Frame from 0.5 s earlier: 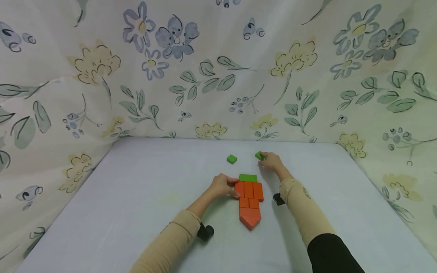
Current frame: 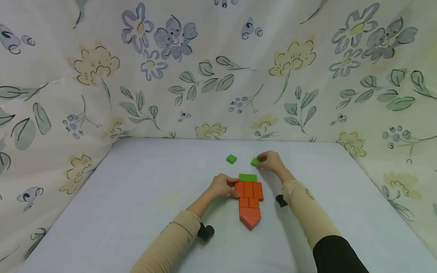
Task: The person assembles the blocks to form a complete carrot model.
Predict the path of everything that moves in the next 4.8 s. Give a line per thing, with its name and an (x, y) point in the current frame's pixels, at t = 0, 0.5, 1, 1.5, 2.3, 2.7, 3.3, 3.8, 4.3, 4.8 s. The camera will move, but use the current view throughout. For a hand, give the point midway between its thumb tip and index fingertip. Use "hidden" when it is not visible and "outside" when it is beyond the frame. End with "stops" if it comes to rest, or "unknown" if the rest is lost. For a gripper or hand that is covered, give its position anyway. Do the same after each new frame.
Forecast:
small green square block: (256, 162) (242, 167) (238, 170) stops
small green square block: (231, 159) (231, 159) (231, 159) (231, 159) (231, 159) (232, 159) (238, 161) (255, 166) (256, 172) (256, 172)
right hand: (257, 163) (244, 167) (240, 169) (240, 171) (243, 163) (237, 159) (240, 161) (257, 168) (258, 173) (257, 173)

